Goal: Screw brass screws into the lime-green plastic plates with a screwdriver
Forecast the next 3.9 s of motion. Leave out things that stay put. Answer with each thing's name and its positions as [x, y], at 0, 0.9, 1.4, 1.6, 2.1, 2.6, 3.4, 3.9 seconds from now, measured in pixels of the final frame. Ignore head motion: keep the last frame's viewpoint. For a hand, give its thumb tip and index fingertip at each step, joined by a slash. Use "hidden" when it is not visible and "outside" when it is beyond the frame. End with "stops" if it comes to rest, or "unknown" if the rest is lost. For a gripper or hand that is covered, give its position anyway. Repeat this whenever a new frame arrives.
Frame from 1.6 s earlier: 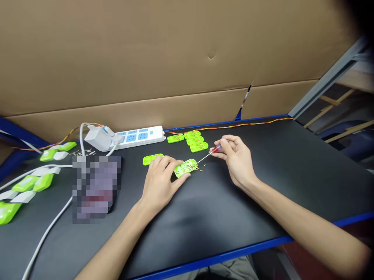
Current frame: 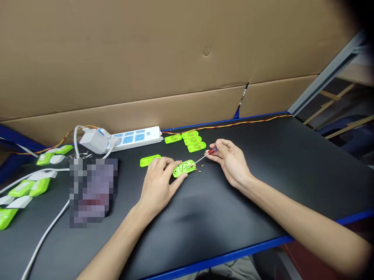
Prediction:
red-handled screwdriver: [208, 154] [208, 158] [209, 155] [211, 156] [211, 156] [220, 150] [217, 143] [216, 144]
lime-green plastic plate: [184, 168] [174, 161] [154, 169] stops
lime-green plastic plate: [173, 138] [173, 138] [173, 138] [173, 138] [173, 138] [173, 138] [175, 144] [194, 186]
left hand: [184, 173]/[181, 163] [175, 167]/[170, 155] [155, 175]/[148, 166] [154, 175]/[149, 165] [153, 173]/[151, 164] [166, 168]/[164, 162] [174, 149]/[171, 147] [190, 193]/[191, 188]
right hand: [217, 141]/[217, 143] [214, 159]/[213, 154] [215, 154]/[211, 149] [218, 153]/[211, 144] [216, 154]/[210, 146] [217, 147]/[218, 136] [215, 147]/[211, 138] [214, 149]/[209, 140]

